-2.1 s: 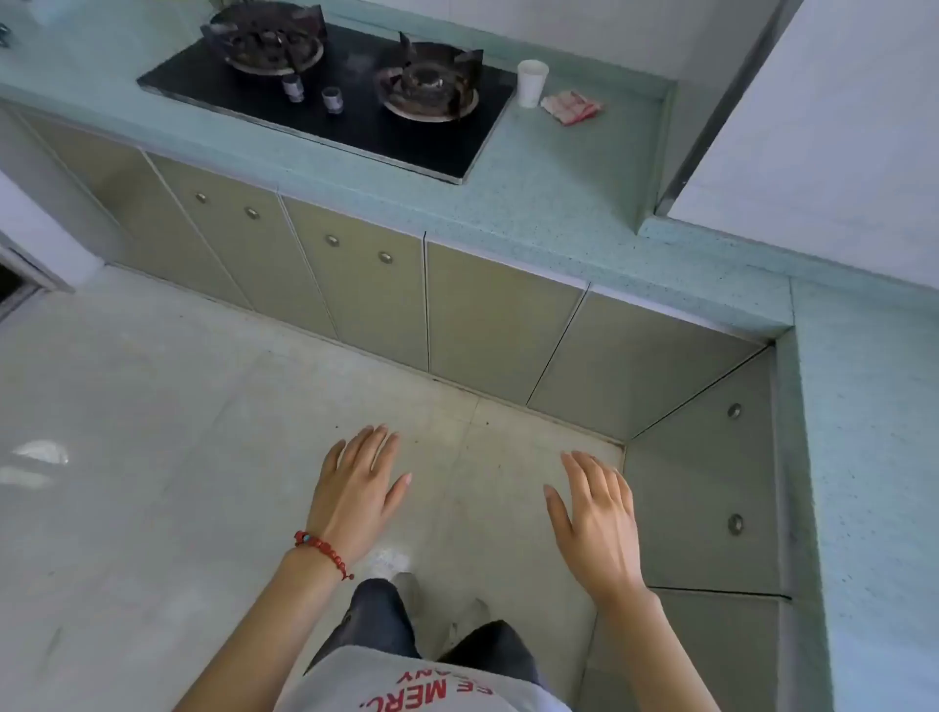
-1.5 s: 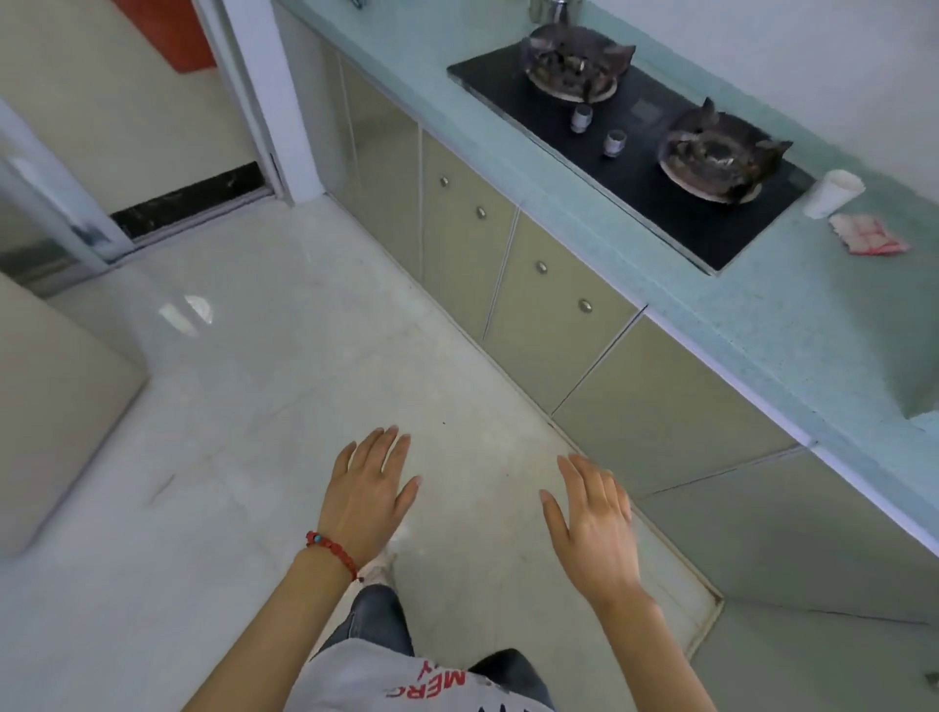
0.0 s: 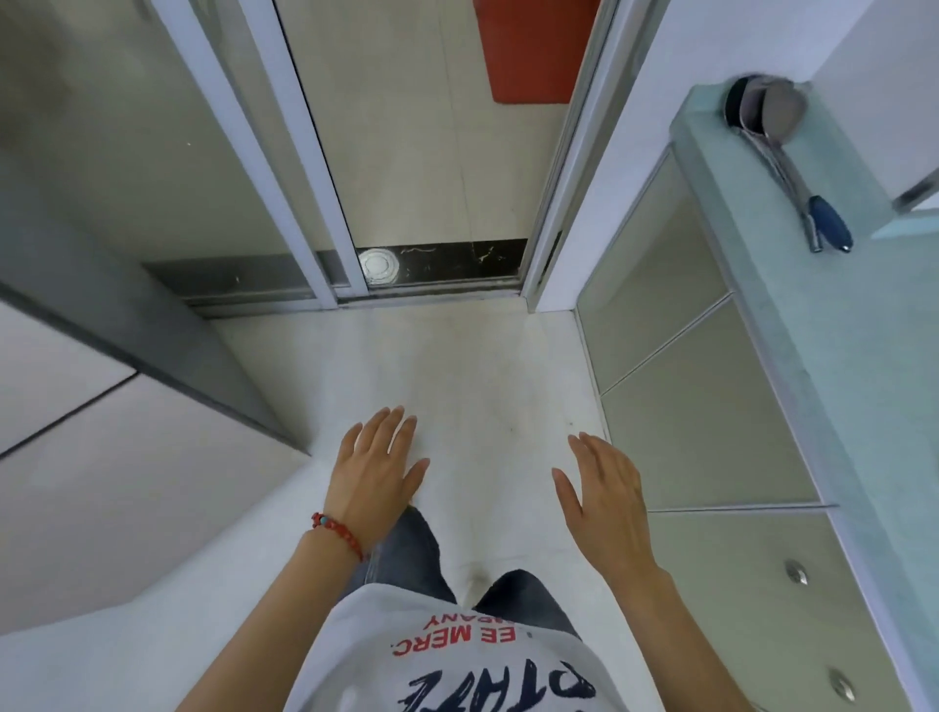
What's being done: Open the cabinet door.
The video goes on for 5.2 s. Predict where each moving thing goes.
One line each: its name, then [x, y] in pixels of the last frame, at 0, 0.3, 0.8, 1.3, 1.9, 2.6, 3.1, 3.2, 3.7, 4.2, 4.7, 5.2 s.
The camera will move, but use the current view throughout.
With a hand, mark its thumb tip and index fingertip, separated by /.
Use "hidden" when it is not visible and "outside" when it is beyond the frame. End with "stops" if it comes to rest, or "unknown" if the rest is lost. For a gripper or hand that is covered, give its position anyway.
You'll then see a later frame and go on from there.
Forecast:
olive-green cabinet door: [646, 279] [646, 279] [646, 279] [646, 279] [646, 279] [646, 279] [645, 286] [645, 285] [644, 279] [626, 262] [625, 243] [619, 232]
olive-green cabinet door: [704, 418] [704, 418] [704, 418] [704, 418] [704, 418] [704, 418] [706, 424] [706, 424] [707, 430] [691, 441] [688, 445] [681, 451]
left hand: [427, 440]/[407, 442] [413, 296]/[400, 308] [455, 216]/[440, 232] [563, 222]/[540, 241] [660, 254]/[659, 256] [717, 274]/[720, 278] [730, 275]/[742, 267] [728, 276]/[744, 267] [704, 274]/[711, 271] [673, 273]/[670, 271] [650, 273]/[639, 269] [620, 257]/[611, 251]
right hand: [559, 457]/[569, 447] [517, 326]/[532, 339] [529, 242]/[537, 274] [628, 259]/[623, 288] [687, 288]/[700, 299] [723, 310]/[734, 308] [734, 298]/[750, 291] [733, 297]/[749, 288] [708, 298]/[716, 299] [682, 307]/[669, 315] [666, 318]/[657, 324] [641, 337]/[638, 341]

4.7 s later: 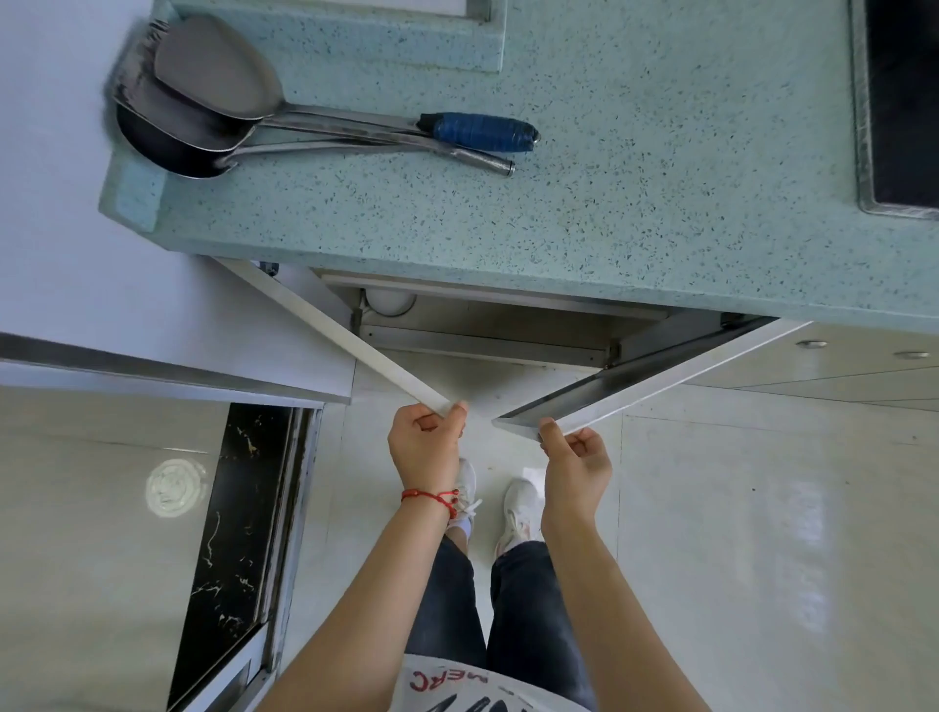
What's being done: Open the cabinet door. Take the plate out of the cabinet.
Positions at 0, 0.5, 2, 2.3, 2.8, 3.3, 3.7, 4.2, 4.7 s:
olive-green cabinet door: [335, 327] [318, 329] [301, 368] [356, 343] stops
olive-green cabinet door: [641, 374] [655, 398] [693, 461] [672, 398] stops
left hand: [458, 402]/[450, 419] [424, 450]/[408, 457] [241, 566]/[250, 568] [319, 597]/[322, 581] [413, 595]/[398, 530] [510, 517]/[484, 465] [533, 437]/[512, 405] [536, 352]/[520, 340] [536, 308]/[525, 280]
right hand: [545, 418]/[562, 446] [581, 486]/[598, 506] [743, 645]/[747, 627] [687, 644]/[691, 625] [555, 601]/[578, 555] [617, 512]/[632, 469] [624, 435]/[638, 404] [594, 356]/[608, 336] [600, 318]/[609, 299]

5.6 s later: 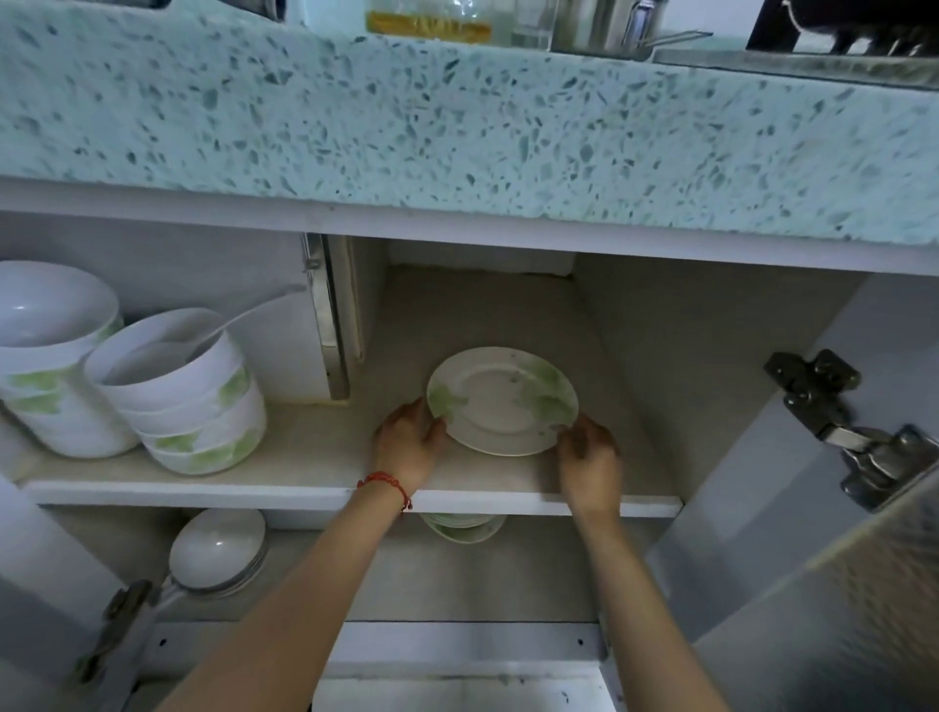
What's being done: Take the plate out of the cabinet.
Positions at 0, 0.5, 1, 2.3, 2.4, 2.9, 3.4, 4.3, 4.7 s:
white plate with green floral pattern: [502, 401] [502, 400] [502, 430] [504, 452] [504, 452] [506, 444] [486, 448] [625, 693] hidden
left hand: [449, 411]/[440, 410] [446, 421]/[438, 404] [441, 451]/[438, 437] [438, 457]/[430, 443] [436, 458]/[432, 444] [432, 452]/[434, 433] [396, 473]/[400, 453] outside unknown
right hand: [567, 429]/[561, 427] [561, 428]/[558, 426] [569, 463]/[562, 465] [572, 467]/[579, 465] [571, 467]/[578, 465] [576, 462]/[578, 451] [564, 472]/[576, 468] outside unknown

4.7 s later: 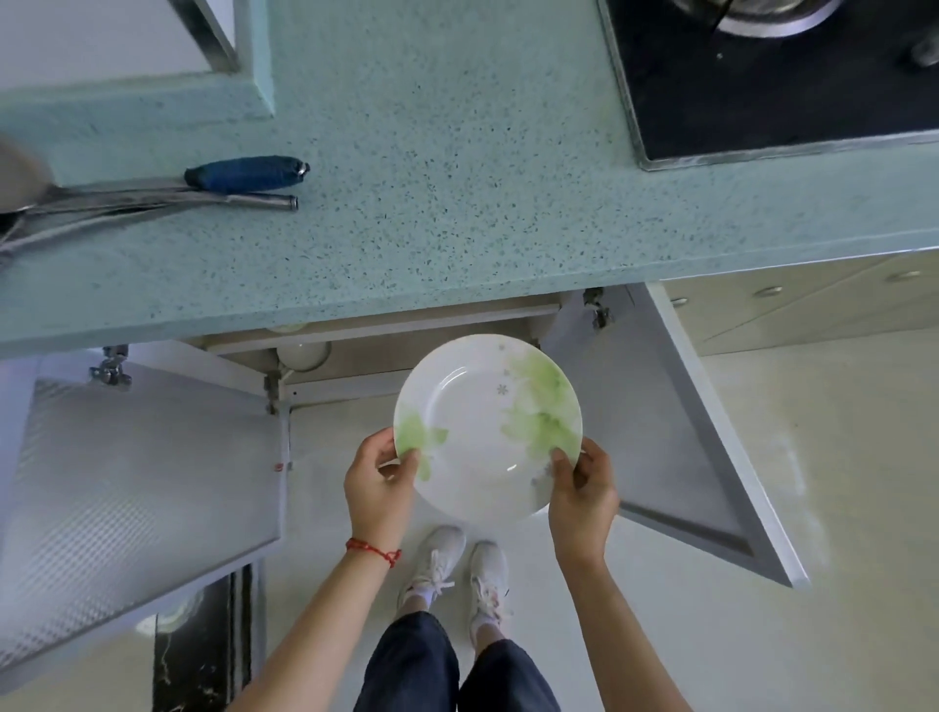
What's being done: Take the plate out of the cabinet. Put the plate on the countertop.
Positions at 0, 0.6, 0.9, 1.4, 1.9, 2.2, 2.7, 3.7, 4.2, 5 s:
white plate with green floral pattern: [487, 429] [591, 476] [737, 573] outside outside outside outside outside outside outside
left hand: [412, 450]/[402, 429] [480, 460]/[481, 429] [606, 510]/[615, 472] outside outside outside outside outside outside outside
right hand: [560, 448]/[569, 437] [681, 535]/[690, 522] [812, 669]/[826, 653] outside outside outside outside outside outside outside

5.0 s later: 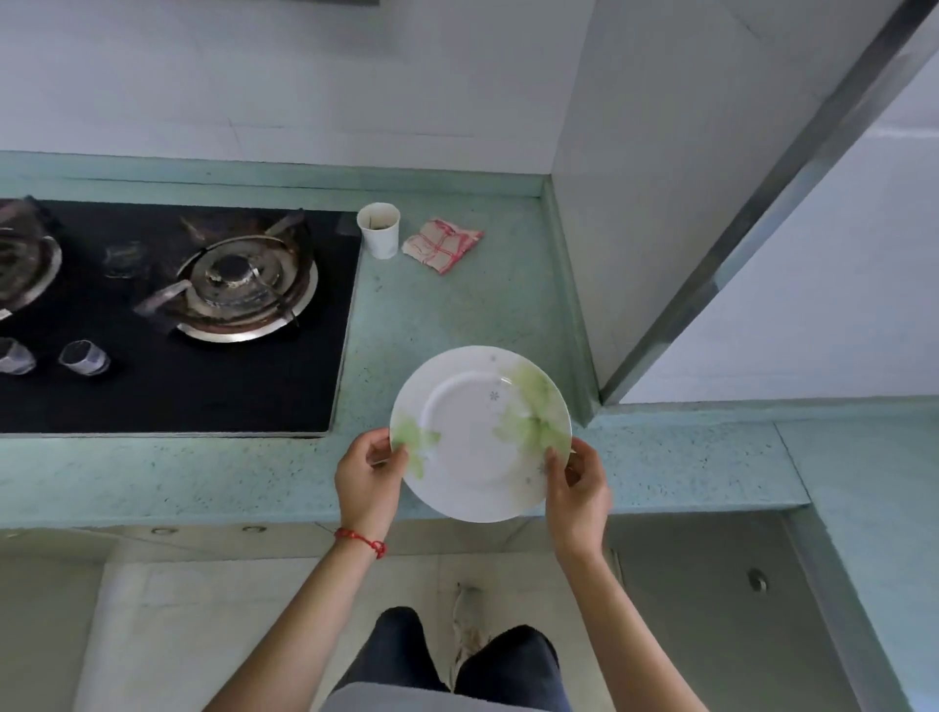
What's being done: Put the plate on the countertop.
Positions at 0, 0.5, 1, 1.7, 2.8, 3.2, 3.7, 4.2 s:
white plate with green floral pattern: [481, 433] [460, 388] [447, 359] [444, 358] [446, 349] stops
left hand: [403, 445]/[400, 432] [390, 405]/[387, 395] [384, 367]/[381, 360] [384, 367]/[381, 359] [388, 357]/[387, 353] [388, 362]/[386, 350] [405, 382]/[390, 365] [411, 402]/[398, 388]
right hand: [555, 447]/[561, 436] [524, 394]/[529, 389] [503, 367]/[509, 365] [495, 366]/[507, 365] [497, 358]/[506, 359] [501, 360]/[503, 365] [502, 371]/[515, 357] [497, 400]/[514, 383]

